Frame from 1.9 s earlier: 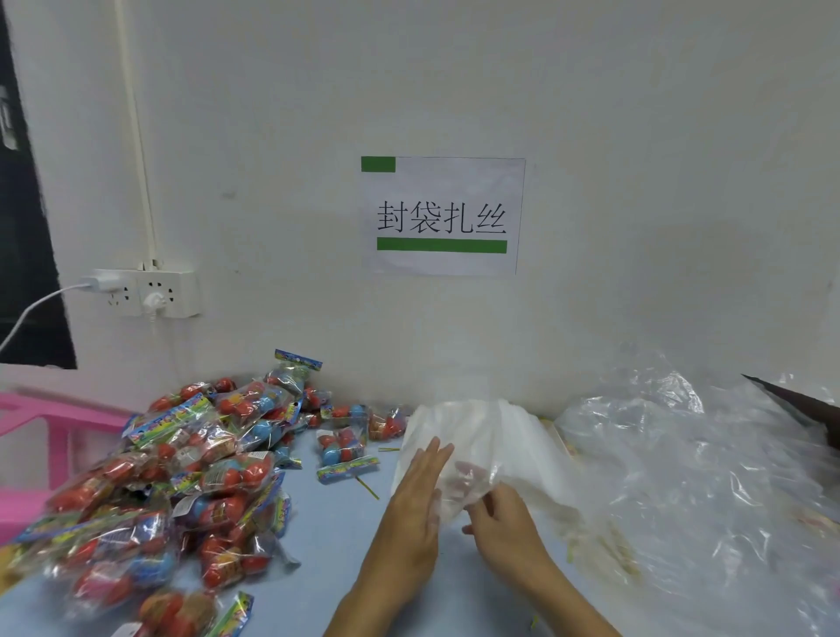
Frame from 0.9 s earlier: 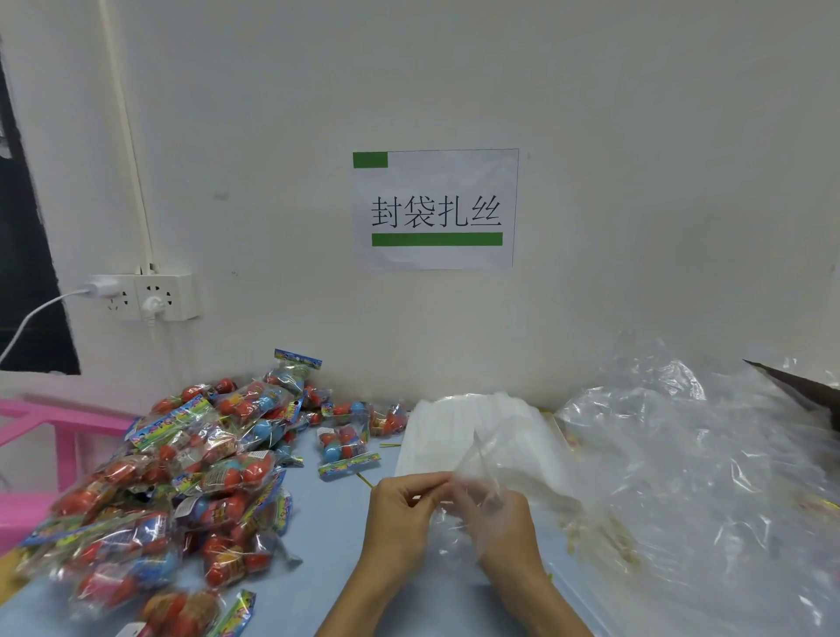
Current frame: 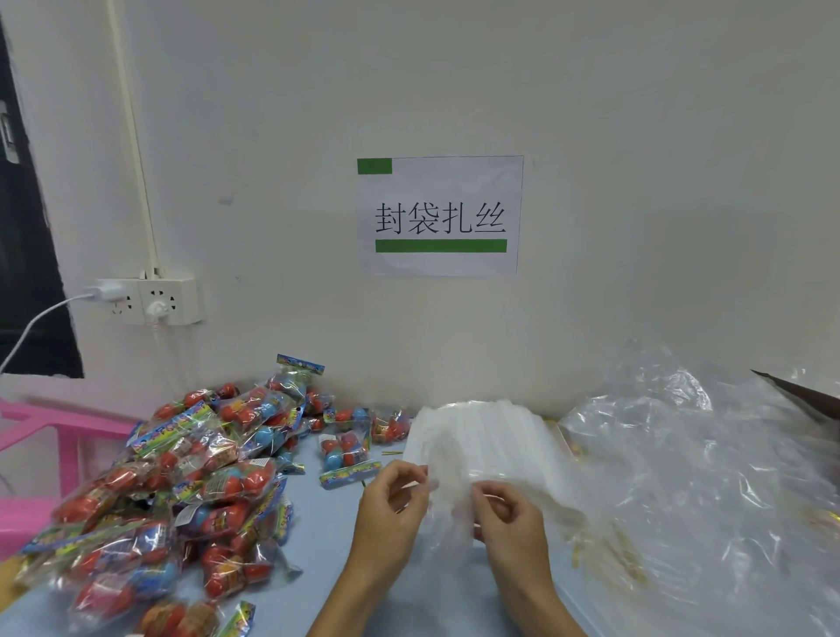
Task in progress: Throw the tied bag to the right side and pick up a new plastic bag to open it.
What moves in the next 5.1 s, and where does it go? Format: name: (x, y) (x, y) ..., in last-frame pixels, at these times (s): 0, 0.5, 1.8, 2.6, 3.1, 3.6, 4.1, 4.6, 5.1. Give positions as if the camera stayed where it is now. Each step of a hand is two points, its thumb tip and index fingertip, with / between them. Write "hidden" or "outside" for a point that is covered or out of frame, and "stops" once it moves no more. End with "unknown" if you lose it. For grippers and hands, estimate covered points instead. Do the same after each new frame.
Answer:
clear plastic bag: (446, 512) (459, 521) (445, 535) (434, 499) (442, 496) (490, 459) (501, 452) stops
packet of red and blue toy balls: (346, 456) (346, 456) (346, 456) (346, 456) (346, 456) (346, 456) (346, 456) (356, 449) (425, 496)
left hand: (423, 488)/(425, 485) (446, 507)/(454, 488) (394, 477)/(403, 477) (391, 459)/(375, 469) (356, 454)/(345, 467) (403, 487)/(400, 473) (368, 487)/(365, 478) (366, 462)/(370, 446) (432, 498)/(446, 494)
right hand: (471, 492)/(466, 493) (449, 498)/(452, 521) (489, 492)/(479, 483) (485, 474)/(468, 462) (531, 481)/(523, 479) (539, 468)/(556, 464) (505, 487)/(521, 431) (444, 513)/(428, 473) (434, 499)/(413, 496)

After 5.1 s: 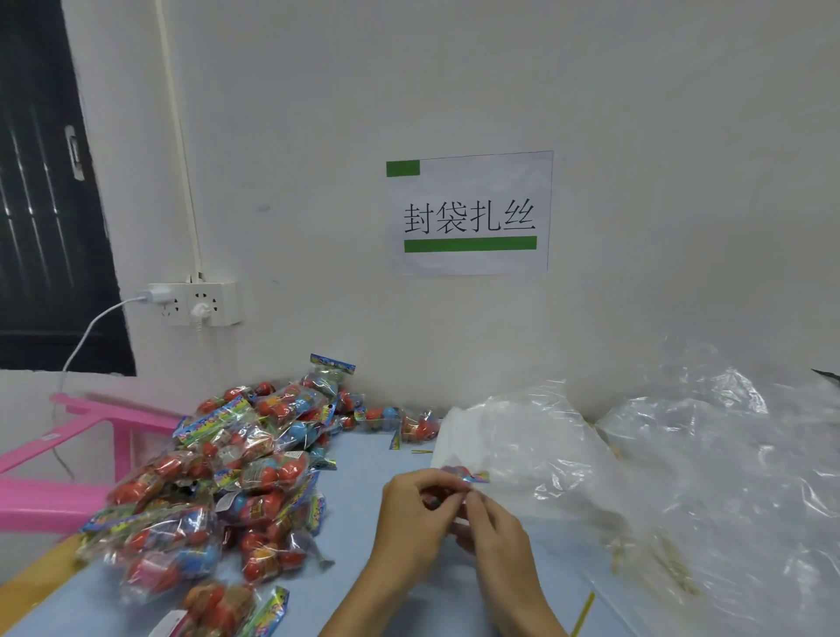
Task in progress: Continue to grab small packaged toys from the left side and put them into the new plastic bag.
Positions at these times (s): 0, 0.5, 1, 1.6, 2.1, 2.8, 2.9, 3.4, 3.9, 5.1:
clear plastic bag: (532, 449) (532, 449) (532, 449) (532, 449) (532, 449) (532, 449) (532, 449) (532, 449) (532, 449) (479, 458)
packet of red and blue toy balls: (454, 489) (474, 510) (471, 514) (466, 513) (473, 519) (473, 538) (475, 540) (465, 532) (464, 526) (557, 458)
packet of red and blue toy balls: (274, 472) (274, 472) (267, 471) (380, 443) (435, 487) (462, 501) (461, 499) (465, 496) (473, 494) (581, 442)
left hand: (462, 494)/(476, 489) (402, 468)/(419, 456) (308, 479)/(311, 465) (348, 430)/(360, 426) (396, 486)/(403, 477) (446, 477)/(431, 481) (450, 481)/(435, 483) (475, 484)/(457, 479) (431, 458)/(454, 486) (408, 477)/(419, 477)
right hand: (463, 495)/(442, 491) (488, 510)/(472, 514) (484, 510)/(471, 511) (481, 505)/(467, 511) (483, 496)/(461, 503) (492, 474)/(455, 491) (462, 490)/(451, 496) (458, 500)/(454, 496) (451, 499)/(450, 497) (558, 441)/(553, 437)

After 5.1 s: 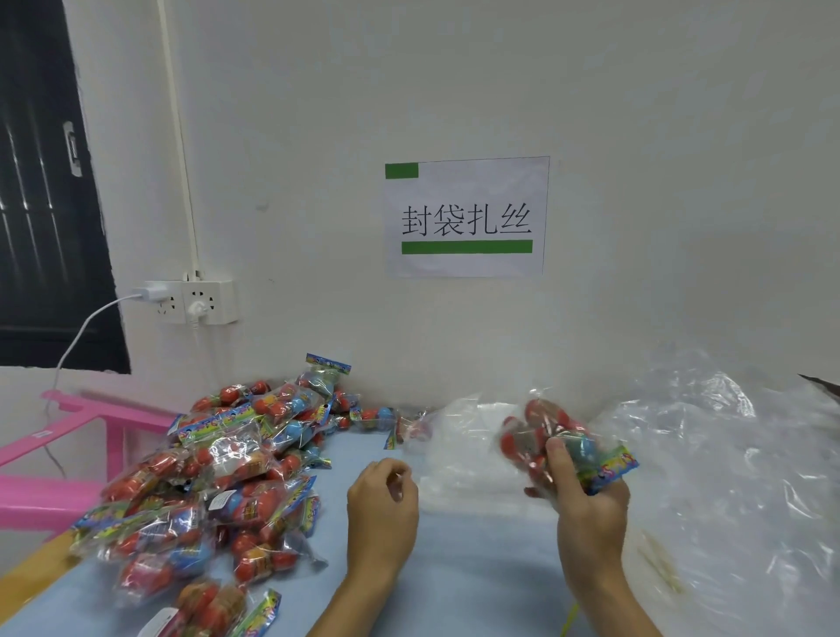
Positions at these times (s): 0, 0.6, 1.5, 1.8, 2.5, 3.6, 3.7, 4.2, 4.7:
clear plastic bag: (472, 457) (452, 465) (386, 456) (386, 456) (386, 456) (390, 473) (391, 473) (389, 477) (397, 470)
packet of red and blue toy balls: (549, 457) (469, 537) (502, 497) (516, 504) (492, 518) (502, 506) (487, 511) (496, 511) (488, 508)
packet of red and blue toy balls: (572, 443) (477, 499) (517, 478) (529, 478) (501, 492) (516, 486) (500, 489) (510, 491) (489, 484)
left hand: (403, 476)/(414, 476) (397, 469)/(407, 471) (452, 508)/(466, 485) (434, 518)/(451, 471) (422, 499)/(434, 439) (454, 513)/(480, 457) (456, 512)/(477, 443) (480, 505)/(497, 462) (459, 475)/(469, 438)
right hand: (550, 441)/(545, 437) (462, 512)/(467, 498) (489, 474)/(508, 471) (513, 467)/(516, 469) (485, 483)/(483, 486) (491, 481)/(507, 477) (469, 502)/(489, 482) (477, 487)/(491, 481) (448, 507)/(469, 471)

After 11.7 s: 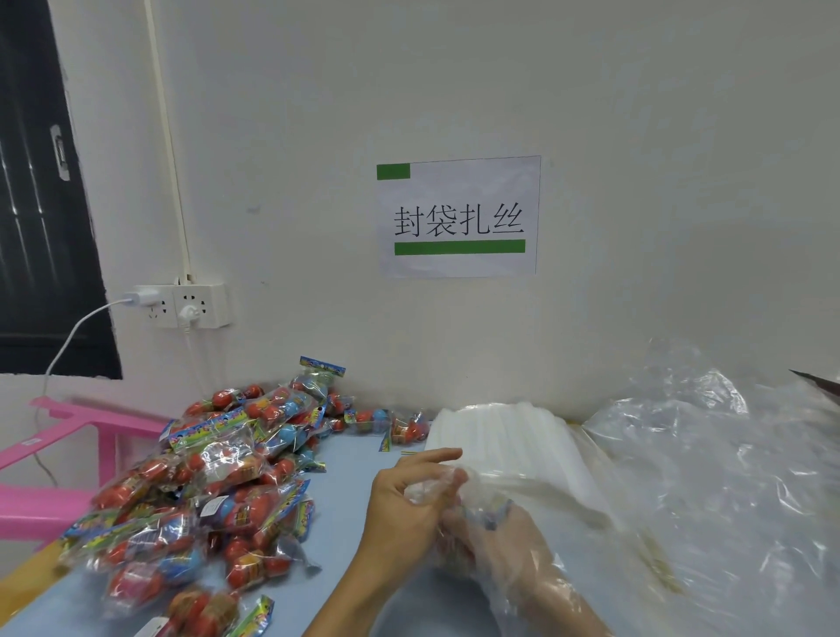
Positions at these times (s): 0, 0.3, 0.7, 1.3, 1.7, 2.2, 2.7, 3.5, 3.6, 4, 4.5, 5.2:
clear plastic bag: (492, 545) (488, 532) (487, 532) (467, 522) (478, 517) (433, 491) (437, 471) (451, 479) (451, 474) (446, 484) stops
packet of red and blue toy balls: (462, 545) (446, 541) (441, 536) (434, 540) (436, 538) (405, 523) (407, 510) (429, 519) (429, 518) (422, 526) (413, 517) (422, 518)
packet of red and blue toy balls: (470, 517) (454, 519) (447, 513) (442, 519) (443, 519) (419, 508) (426, 490) (455, 494) (455, 493) (451, 504) (443, 503) (459, 505)
left hand: (465, 471)/(467, 478) (431, 455)/(434, 452) (429, 452)/(434, 454) (447, 479)/(426, 444) (432, 500)/(430, 499) (391, 472)/(390, 487) (382, 459)/(384, 462) (403, 468)/(404, 473) (402, 464)/(403, 476) (402, 461)/(400, 479) (401, 457)/(395, 469) (368, 441)/(377, 448)
right hand: (465, 485)/(469, 492) (455, 499)/(461, 518) (465, 502)/(474, 523) (459, 504)/(477, 536) (472, 523)/(463, 546) (502, 471)/(475, 469) (494, 505)/(490, 487) (474, 502)/(475, 493) (478, 498)/(476, 497) (496, 492)/(489, 474) (504, 479)/(502, 491) (527, 475)/(531, 485)

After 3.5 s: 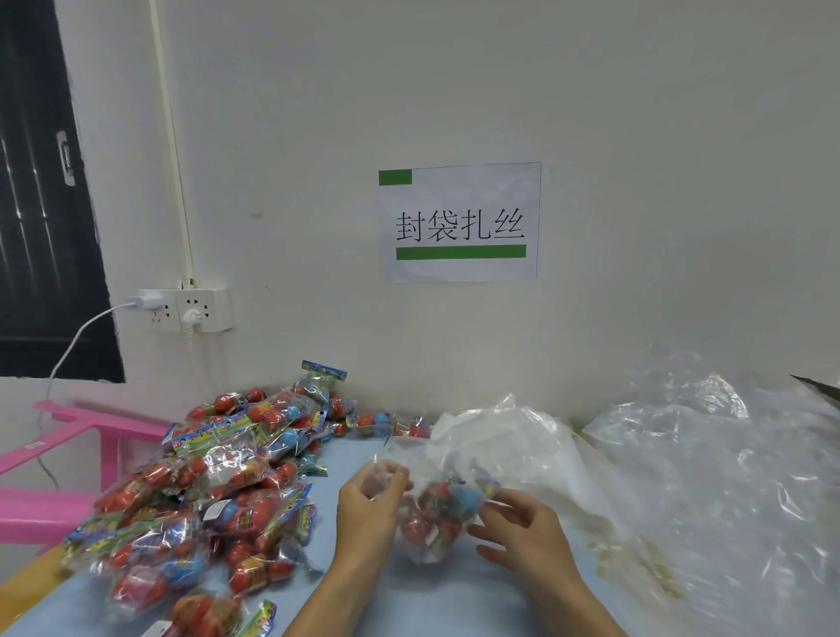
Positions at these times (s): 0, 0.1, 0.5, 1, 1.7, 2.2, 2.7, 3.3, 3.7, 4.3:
clear plastic bag: (453, 483) (453, 478) (448, 488) (449, 485) (445, 490) (468, 489) (462, 484) (485, 501) (486, 512) (486, 512)
packet of red and blue toy balls: (430, 523) (431, 522) (424, 530) (415, 521) (424, 522) (441, 546) (432, 537) (460, 536) (475, 532) (475, 532)
packet of red and blue toy balls: (457, 498) (457, 497) (453, 508) (445, 507) (461, 509) (469, 523) (465, 519) (500, 525) stops
left hand: (405, 472)/(406, 477) (404, 468)/(405, 480) (404, 465)/(402, 483) (403, 461)/(397, 473) (370, 445)/(379, 452) (449, 486)/(432, 435) (416, 451)/(418, 460) (363, 449)/(361, 450) (309, 493)/(303, 468) (314, 452)/(323, 447)
right hand: (476, 506)/(477, 497) (479, 502)/(477, 501) (498, 496)/(490, 479) (505, 483)/(503, 495) (528, 479)/(532, 490) (501, 471)/(509, 486) (512, 466)/(529, 490) (597, 480)/(624, 460) (543, 473)/(556, 404) (420, 540)/(396, 528)

